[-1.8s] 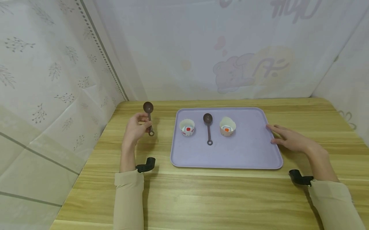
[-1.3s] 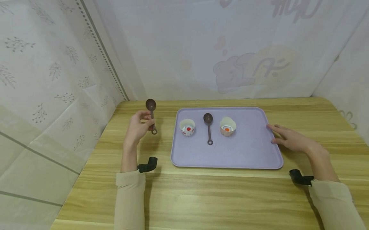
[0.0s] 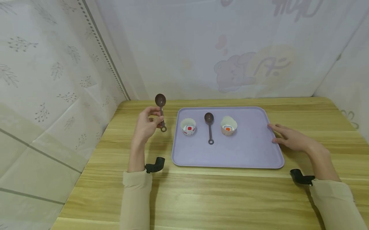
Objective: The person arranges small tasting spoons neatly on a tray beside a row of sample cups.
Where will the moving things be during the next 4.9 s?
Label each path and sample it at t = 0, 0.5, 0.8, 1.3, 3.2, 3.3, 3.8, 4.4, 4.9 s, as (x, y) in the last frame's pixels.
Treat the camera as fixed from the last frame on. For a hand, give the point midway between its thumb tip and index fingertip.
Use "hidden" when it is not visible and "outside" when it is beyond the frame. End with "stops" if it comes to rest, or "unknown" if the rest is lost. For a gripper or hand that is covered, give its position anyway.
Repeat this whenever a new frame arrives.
brown plastic measuring spoon: (161, 111) (167, 111) (169, 110) (171, 110) (193, 108) (195, 108) (201, 108) (209, 108) (215, 109)
left hand: (157, 114) (162, 113) (164, 113) (167, 112) (189, 112) (191, 112) (198, 111) (206, 111) (211, 112)

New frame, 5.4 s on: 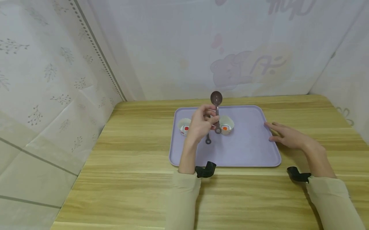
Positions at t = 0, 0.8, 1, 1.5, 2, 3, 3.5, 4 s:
brown plastic measuring spoon: (217, 111) (227, 114) (228, 114) (232, 115) (237, 116) (245, 120) (247, 123) (250, 124)
left hand: (214, 113) (224, 116) (225, 116) (230, 117) (235, 119) (243, 124) (245, 126) (248, 127)

